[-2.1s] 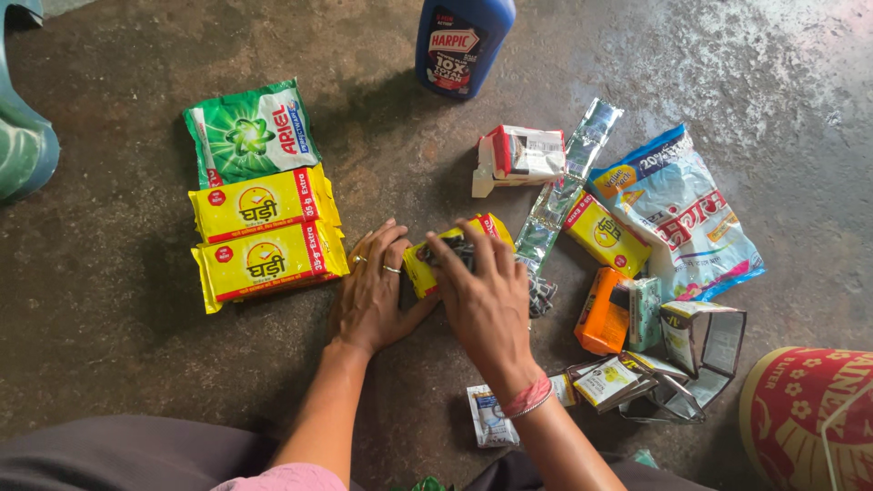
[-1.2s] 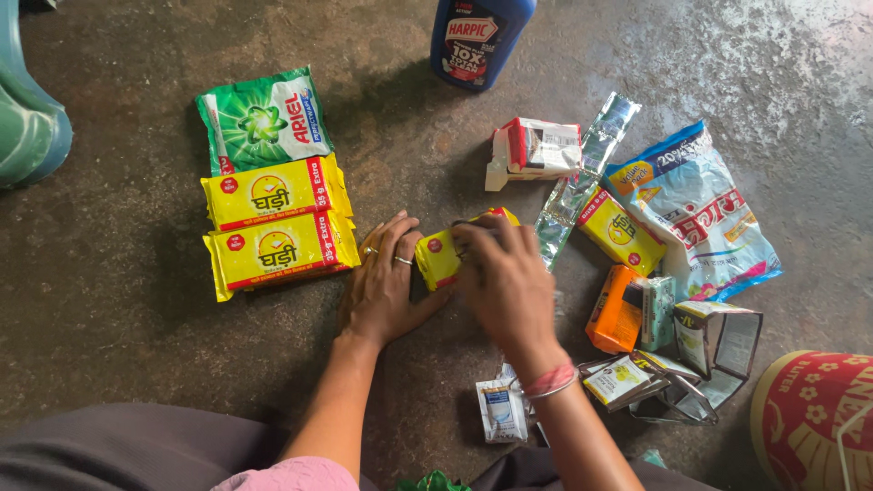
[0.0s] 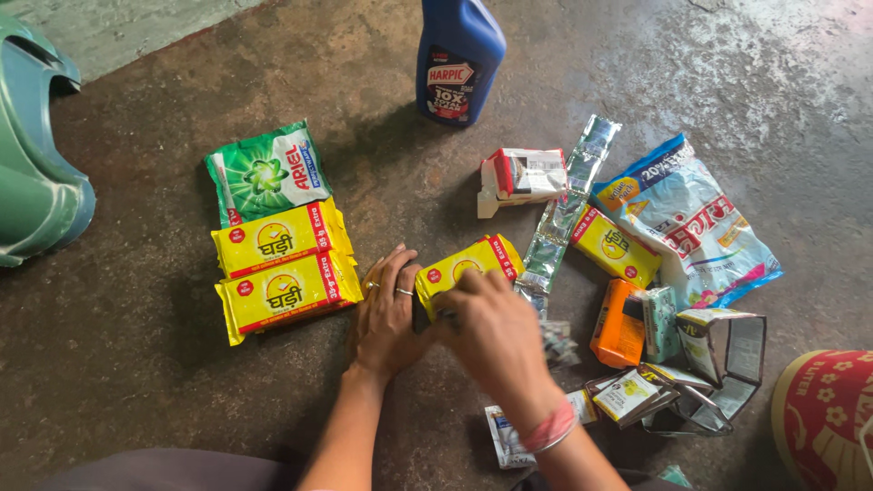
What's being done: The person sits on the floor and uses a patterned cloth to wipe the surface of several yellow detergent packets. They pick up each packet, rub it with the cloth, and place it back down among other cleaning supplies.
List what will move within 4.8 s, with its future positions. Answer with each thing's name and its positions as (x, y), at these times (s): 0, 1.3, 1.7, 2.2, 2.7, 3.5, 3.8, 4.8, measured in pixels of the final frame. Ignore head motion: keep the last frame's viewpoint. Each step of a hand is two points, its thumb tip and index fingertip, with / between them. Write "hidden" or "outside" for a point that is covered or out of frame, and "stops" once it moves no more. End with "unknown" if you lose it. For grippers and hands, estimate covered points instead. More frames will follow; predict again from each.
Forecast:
black and white patterned cloth: (457, 314) (417, 284) (489, 247) (428, 286) (550, 238) (465, 282) (467, 275) (517, 239)
right hand: (440, 330)/(437, 305) (410, 316)/(397, 266) (486, 263)/(482, 229) (438, 299)/(419, 269) (558, 212)/(570, 192) (459, 325)/(452, 239) (472, 313)/(438, 252) (497, 274)/(519, 202)

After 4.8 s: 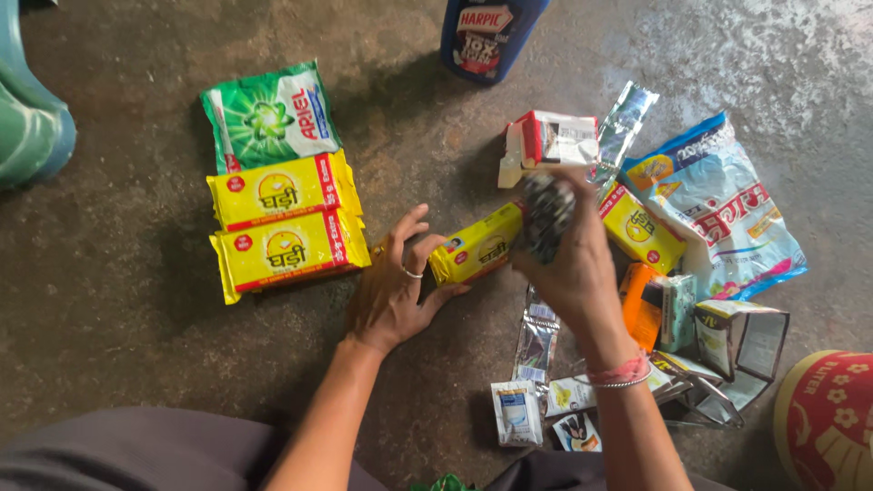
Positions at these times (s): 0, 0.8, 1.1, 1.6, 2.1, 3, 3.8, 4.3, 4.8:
black and white patterned cloth: (546, 215) (440, 274) (454, 274) (479, 270) (468, 276) (468, 267) (471, 265) (519, 241) (554, 227)
left hand: (466, 289)/(439, 236) (445, 274)/(439, 231) (441, 273)/(445, 232) (459, 273)/(455, 236) (457, 271)/(458, 242) (450, 262)/(448, 235) (458, 258)/(454, 230) (464, 254)/(453, 234) (475, 253)/(457, 228)
right hand: (519, 251)/(553, 175) (433, 303)/(440, 242) (440, 305)/(447, 248) (465, 299)/(471, 244) (454, 294)/(469, 248) (451, 284)/(455, 243) (453, 255)/(470, 244) (495, 233)/(505, 221) (526, 211)/(538, 203)

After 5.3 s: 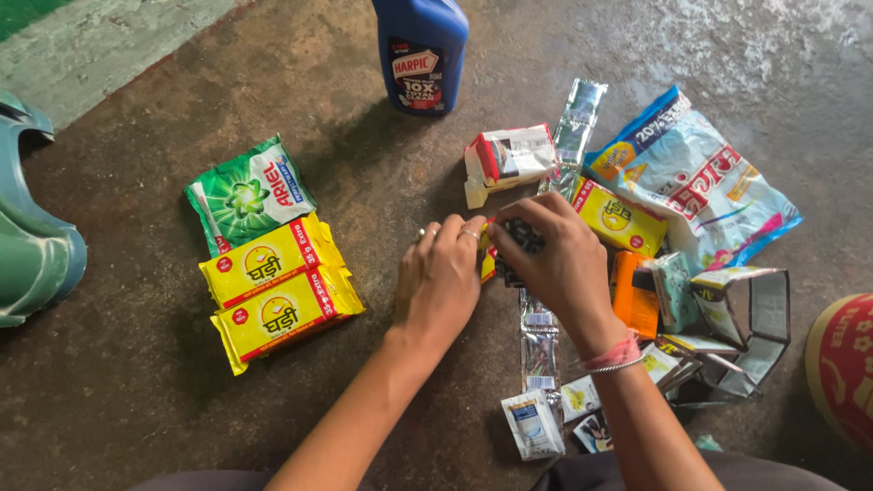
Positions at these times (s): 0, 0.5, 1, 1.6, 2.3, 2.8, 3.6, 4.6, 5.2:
black and white patterned cloth: (520, 241) (566, 227) (522, 248) (505, 258) (546, 231) (503, 245) (512, 240) (496, 253) (497, 269)
yellow Ghadi detergent packet: (483, 245) (471, 277) (455, 245) (456, 244) (466, 252) (460, 255) (459, 244) (453, 266) (449, 257)
left hand: (469, 250)/(477, 208) (467, 303)/(445, 274) (459, 257)/(441, 238) (460, 265)/(447, 236) (451, 269)/(449, 241) (441, 271)/(445, 239) (453, 259)/(437, 237) (437, 275)/(447, 240) (432, 280)/(442, 247)
right hand: (493, 232)/(503, 220) (561, 201)/(561, 190) (488, 245)/(488, 222) (473, 257)/(472, 235) (511, 225)/(514, 201) (472, 263)/(466, 225) (476, 256)/(475, 210) (477, 273)/(470, 234) (468, 270)/(466, 249)

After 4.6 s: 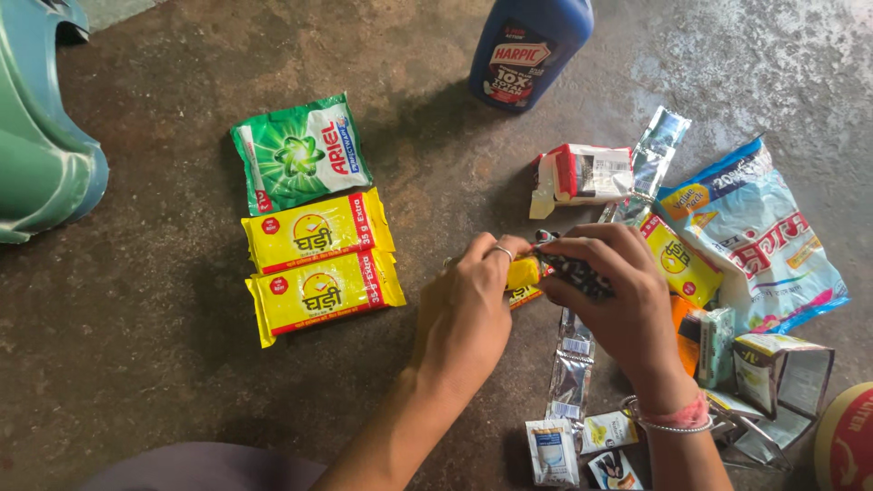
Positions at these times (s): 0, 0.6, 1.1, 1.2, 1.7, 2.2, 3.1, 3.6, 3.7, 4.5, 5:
black and white patterned cloth: (573, 270) (572, 289) (587, 281) (588, 282) (594, 297) (567, 278) (562, 276) (558, 296) (529, 306) (587, 266) (595, 250)
left hand: (497, 278)/(518, 244) (487, 282)/(508, 249) (504, 280)/(509, 249) (504, 281)/(508, 250) (540, 297)/(514, 261) (526, 304)/(519, 193) (509, 313)/(500, 198) (497, 305)/(493, 207) (479, 294)/(493, 208) (488, 303)/(484, 239) (479, 298)/(480, 237)
right hand: (543, 286)/(550, 244) (539, 282)/(541, 259) (559, 270)/(562, 254) (559, 271)/(563, 257) (582, 263)/(597, 253) (556, 254)/(564, 235) (544, 260)/(553, 242) (533, 293)/(546, 270) (511, 315)/(523, 281) (574, 243)/(586, 227) (577, 235)/(606, 197)

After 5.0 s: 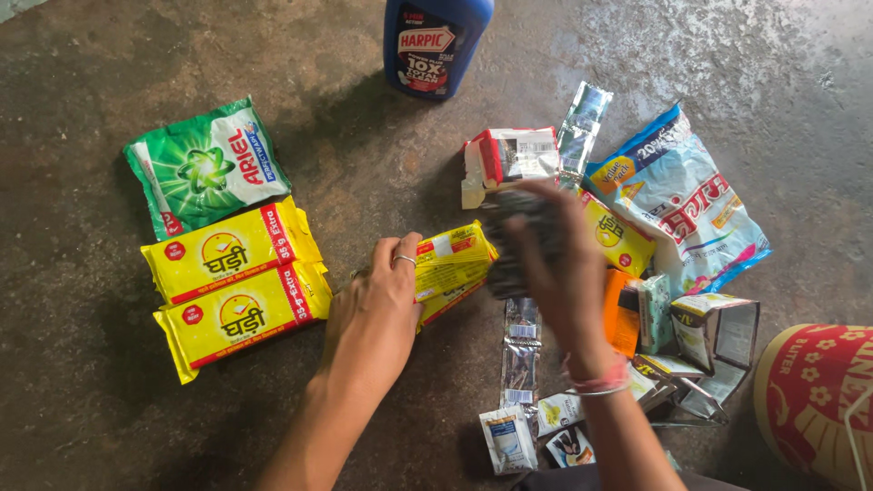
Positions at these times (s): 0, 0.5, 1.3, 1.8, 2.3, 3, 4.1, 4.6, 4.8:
black and white patterned cloth: (518, 239) (474, 263) (530, 248) (476, 271) (503, 261) (453, 315) (434, 284) (438, 285) (480, 262)
yellow Ghadi detergent packet: (447, 261) (441, 264) (449, 259) (437, 262) (440, 267) (408, 277) (398, 270) (406, 268) (438, 314)
left hand: (415, 299)/(408, 237) (398, 292)/(410, 228) (448, 235)/(422, 273) (412, 230)/(398, 280) (434, 237)/(397, 270) (398, 231)/(404, 185) (375, 213)/(377, 213) (362, 212)/(360, 203) (423, 235)/(422, 226)
right hand: (500, 226)/(524, 184) (459, 293)/(464, 224) (500, 242)/(543, 195) (464, 246)/(482, 223) (479, 252)/(501, 203) (411, 328)/(433, 250) (408, 312)/(421, 258) (414, 309)/(418, 274) (458, 269)/(467, 239)

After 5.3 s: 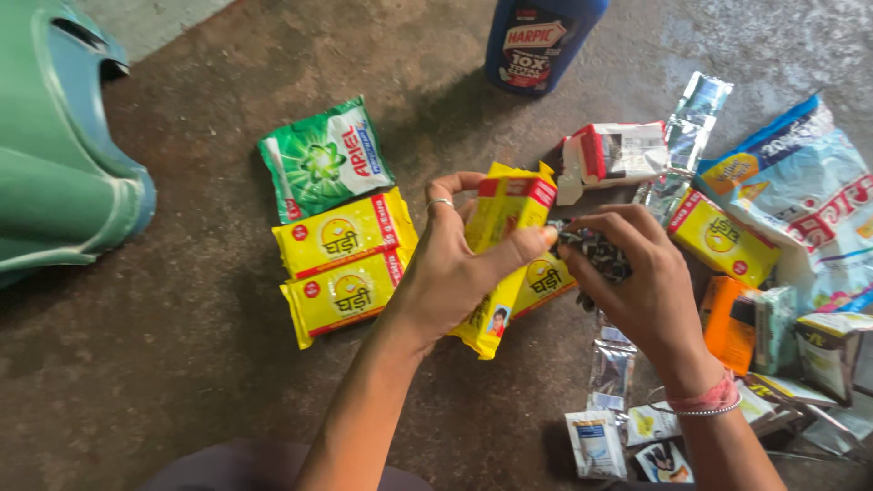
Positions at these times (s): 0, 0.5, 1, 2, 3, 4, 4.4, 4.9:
black and white patterned cloth: (591, 255) (584, 257) (584, 256) (572, 259) (629, 237) (633, 229) (574, 249) (538, 268)
yellow Ghadi detergent packet: (502, 256) (488, 245) (339, 247) (344, 229) stops
yellow Ghadi detergent packet: (543, 281) (543, 281) (543, 281) (543, 281) (543, 281) (553, 269) (542, 265) (541, 251)
left hand: (540, 235)/(491, 188) (459, 171)/(522, 196) (344, 237)/(343, 206) (358, 267)/(357, 189) (473, 229)/(469, 161) (533, 325)/(514, 249) (525, 313)/(505, 251) (519, 314)/(497, 253)
right hand: (570, 258)/(581, 225) (563, 262)/(571, 230) (562, 261)/(571, 233) (552, 267)/(561, 234) (615, 238)/(630, 216) (613, 229)/(618, 203) (562, 255)/(568, 223) (527, 289)/(527, 248)

